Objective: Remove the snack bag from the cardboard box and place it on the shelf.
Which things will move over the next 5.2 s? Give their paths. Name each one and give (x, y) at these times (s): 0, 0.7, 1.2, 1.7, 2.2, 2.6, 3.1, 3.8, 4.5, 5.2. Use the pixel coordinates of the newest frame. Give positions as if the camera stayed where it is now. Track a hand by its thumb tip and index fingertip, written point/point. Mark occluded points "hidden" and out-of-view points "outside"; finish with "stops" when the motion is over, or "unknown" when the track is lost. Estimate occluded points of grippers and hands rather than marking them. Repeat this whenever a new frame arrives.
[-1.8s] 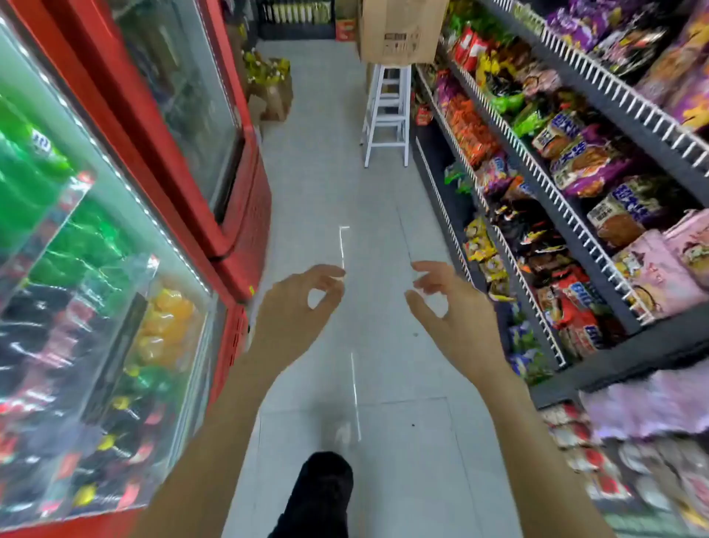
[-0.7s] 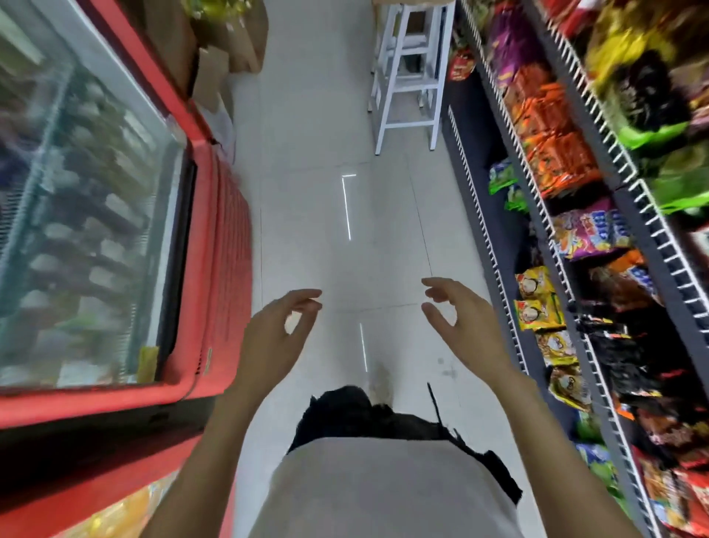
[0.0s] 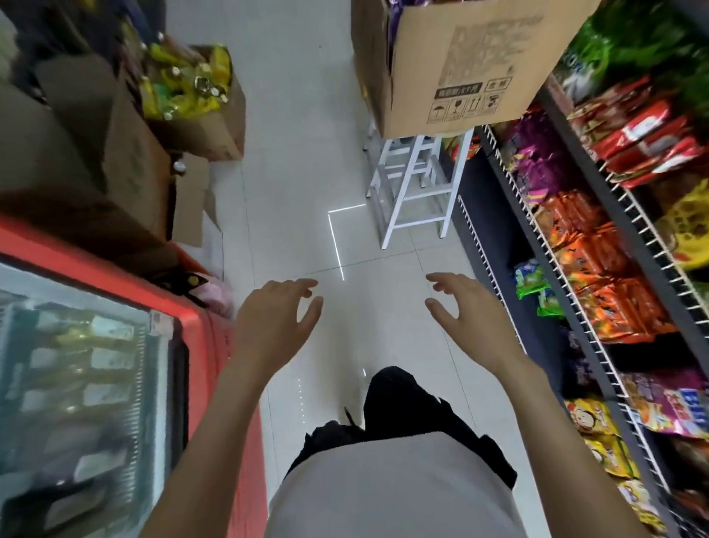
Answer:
red and purple snack bag: hidden (447, 30) (447, 30) (447, 30) (447, 30) (441, 34) outside outside outside outside
left hand: (320, 296)/(315, 285) outside outside outside outside outside outside outside outside outside
right hand: (428, 299)/(427, 277) outside outside outside outside outside outside outside outside outside

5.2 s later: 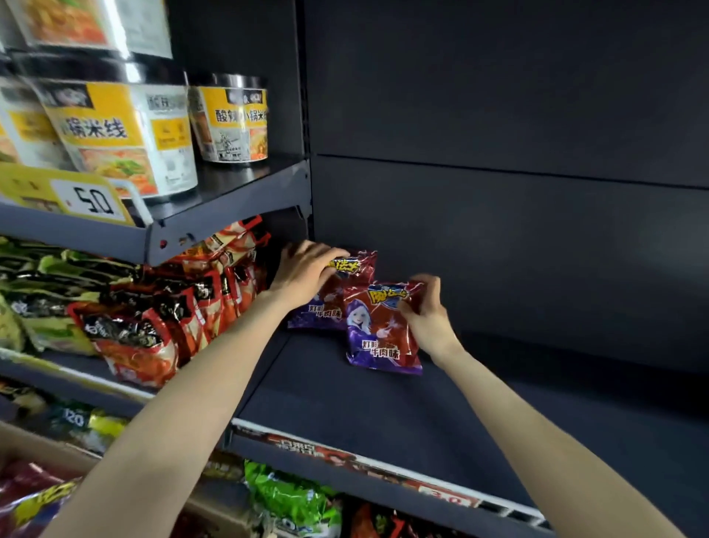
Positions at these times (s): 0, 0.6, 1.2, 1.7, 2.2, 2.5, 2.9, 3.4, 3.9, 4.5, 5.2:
red and purple snack bag: (382, 327) (342, 325) (349, 305) (349, 305) (349, 305) (349, 305) (349, 305) (349, 305) (349, 305) hidden hidden
red and purple snack bag: (332, 291) (344, 272) (331, 271) (331, 271) (331, 271) (331, 271) (331, 271) (331, 271) (331, 271) hidden hidden
red and purple snack bag: outside outside outside outside outside outside (316, 344) (354, 340) (349, 354) stops
red and purple snack bag: hidden hidden outside outside (10, 527) outside (153, 397) (305, 341) stops
left hand: (333, 266)/(345, 250) (327, 291)/(330, 267) outside outside outside outside (82, 407)/(49, 354) (282, 335)/(260, 305) (260, 370)/(257, 341) outside outside
right hand: (402, 300)/(412, 282) (367, 310)/(376, 278) outside outside/(80, 516) outside/(74, 527) (87, 515)/(93, 476) (350, 322)/(352, 303) (359, 329)/(372, 293) (295, 383)/(282, 363) outside outside/(71, 526)

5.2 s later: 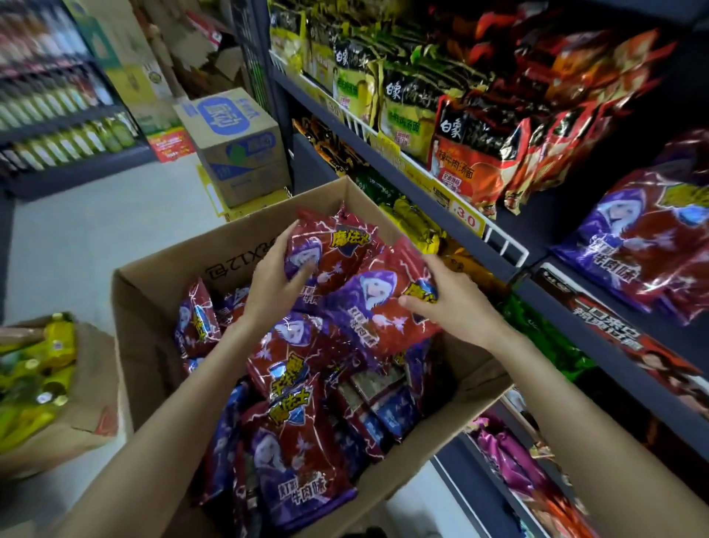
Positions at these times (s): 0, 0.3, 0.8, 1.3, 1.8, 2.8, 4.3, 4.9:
red and purple snack bag: (382, 302) (535, 270) outside outside outside hidden hidden hidden
red and purple snack bag: (330, 253) (400, 242) (680, 232) (673, 245) (665, 261) (616, 272) stops
red and purple snack bag: hidden hidden hidden hidden hidden (281, 331) (299, 305) (473, 243)
red and purple snack bag: hidden hidden hidden hidden hidden (347, 319) (344, 282) (671, 246)
left hand: (315, 261)/(296, 221) (376, 236)/(354, 186) (631, 208)/(618, 139) (651, 225)/(659, 159) (645, 264)/(630, 181) (271, 329)/(264, 306) (284, 306)/(267, 281) (481, 233)/(456, 204)
right hand: (394, 300)/(407, 264) (574, 274)/(603, 252) outside outside outside (368, 319)/(361, 296) (344, 296)/(362, 271) outside

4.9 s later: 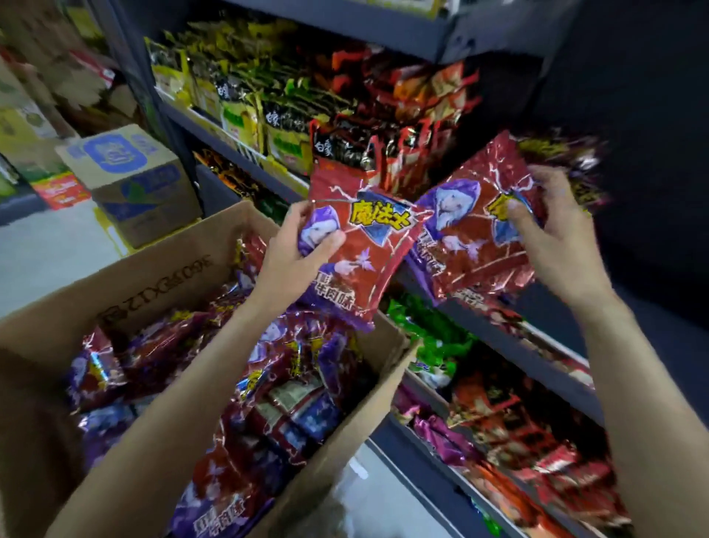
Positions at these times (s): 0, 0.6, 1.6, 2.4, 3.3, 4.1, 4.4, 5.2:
red and purple snack bag: (354, 244) (500, 195) (501, 226) (541, 233) stops
red and purple snack bag: (476, 222) (547, 231) (546, 209) (567, 193) stops
red and purple snack bag: hidden hidden hidden hidden (195, 326) (221, 323) (207, 301) (485, 235)
red and purple snack bag: hidden hidden hidden hidden hidden (291, 326) (268, 303) outside
left hand: (342, 232)/(326, 211) (485, 183)/(459, 162) (500, 236)/(458, 186) (455, 228)/(446, 200) (193, 345)/(171, 309) (205, 339)/(211, 310) (185, 299)/(179, 283) (486, 224)/(491, 187)
right hand: (507, 201)/(514, 172) (538, 218)/(552, 149) (535, 193)/(532, 159) (522, 236)/(521, 214) (249, 344)/(270, 308) (287, 336)/(297, 308) (288, 286)/(297, 273) outside

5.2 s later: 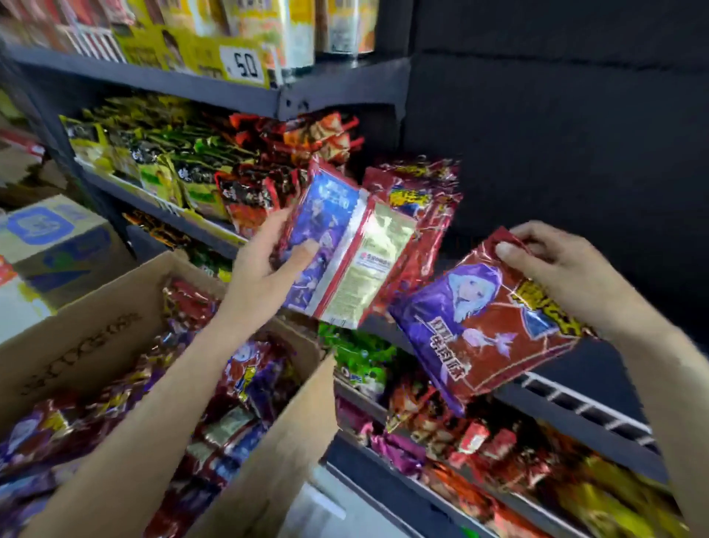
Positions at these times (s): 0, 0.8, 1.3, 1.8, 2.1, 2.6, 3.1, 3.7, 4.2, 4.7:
red and purple snack bag: (346, 246) (491, 236) (503, 217) (531, 239) (477, 219) (470, 214) stops
red and purple snack bag: (493, 319) (560, 208) (543, 188) stops
red and purple snack bag: (179, 407) (179, 407) (179, 407) (179, 407) (179, 407) (179, 407) (179, 407) (174, 398) (203, 383) (216, 301)
red and purple snack bag: hidden hidden hidden hidden hidden hidden hidden (113, 412) (128, 399) (102, 341)
left hand: (317, 236)/(315, 208) (499, 220)/(487, 201) (506, 218)/(503, 199) (526, 254)/(511, 218) (508, 252)/(491, 211) (469, 264)/(463, 269) (146, 411)/(143, 391) (115, 417)/(128, 372) (114, 418)/(123, 385) (114, 320)/(111, 302)
right hand: (493, 245)/(493, 251) (534, 173)/(533, 161) (554, 181)/(536, 198) (576, 218)/(562, 199) (513, 197)/(503, 180) (508, 256)/(496, 263) (246, 351)/(236, 345) (187, 401)/(210, 373) (196, 377)/(208, 347) (226, 291)/(238, 283)

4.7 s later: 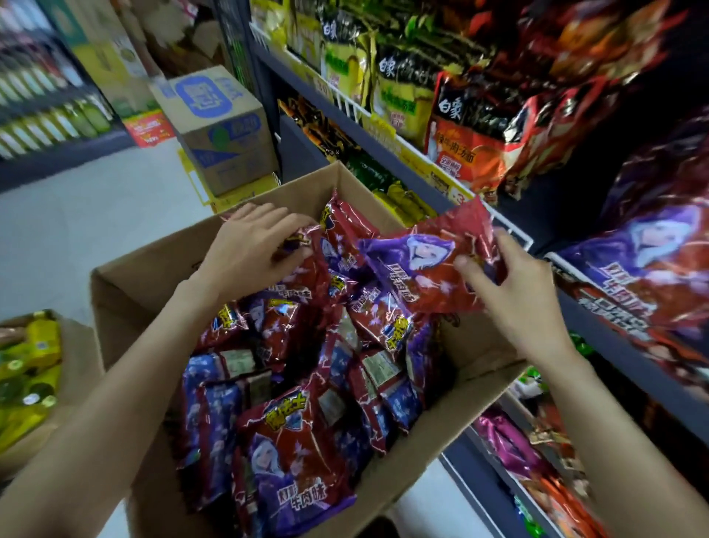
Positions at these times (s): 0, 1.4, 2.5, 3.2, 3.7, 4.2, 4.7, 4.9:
red and purple snack bag: (434, 261) outside outside hidden hidden hidden hidden hidden
red and purple snack bag: (297, 264) outside outside hidden hidden hidden hidden hidden
red and purple snack bag: (294, 457) (294, 457) (294, 457) (312, 414) (314, 390) (303, 378) (292, 365) (295, 358)
red and purple snack bag: (385, 316) (385, 316) (385, 316) (379, 313) (384, 345) (379, 353) (393, 372) (398, 377)
left hand: (313, 244)/(307, 220) outside (483, 365)/(475, 348) (322, 397)/(311, 340) (304, 377)/(263, 345) (294, 372)/(250, 321) (284, 358)/(250, 302) (288, 355)/(270, 331)
right hand: (455, 254)/(466, 244) outside (604, 375)/(575, 369) (414, 325)/(392, 321) (375, 334)/(372, 314) (373, 335)/(371, 325) (415, 354)/(364, 331) (416, 354)/(411, 341)

